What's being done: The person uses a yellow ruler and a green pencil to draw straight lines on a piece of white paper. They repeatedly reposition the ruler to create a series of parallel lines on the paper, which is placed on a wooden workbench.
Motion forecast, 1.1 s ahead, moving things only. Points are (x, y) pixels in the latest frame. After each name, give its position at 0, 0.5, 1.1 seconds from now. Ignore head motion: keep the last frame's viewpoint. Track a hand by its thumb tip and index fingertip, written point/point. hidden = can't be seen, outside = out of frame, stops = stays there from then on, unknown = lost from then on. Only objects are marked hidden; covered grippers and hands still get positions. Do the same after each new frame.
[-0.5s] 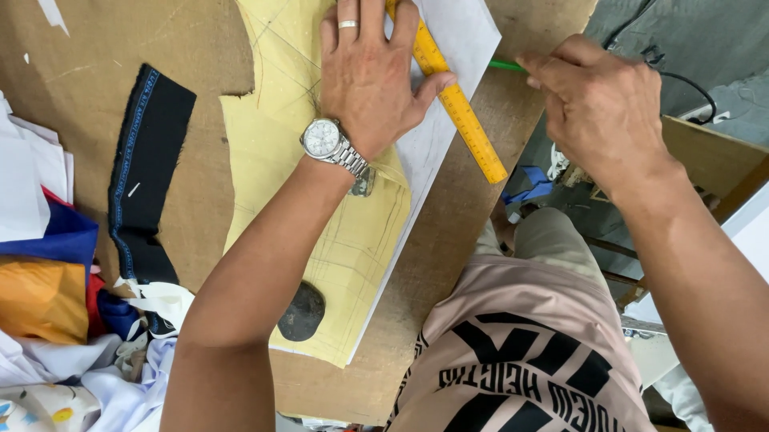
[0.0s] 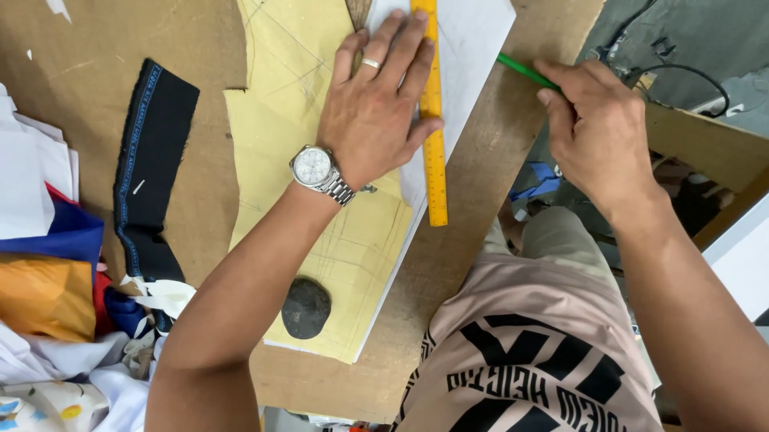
green pencil: (533, 76) (525, 62) (516, 86)
right hand: (548, 90)/(540, 62) (537, 69)/(522, 45) (554, 95)/(526, 80)

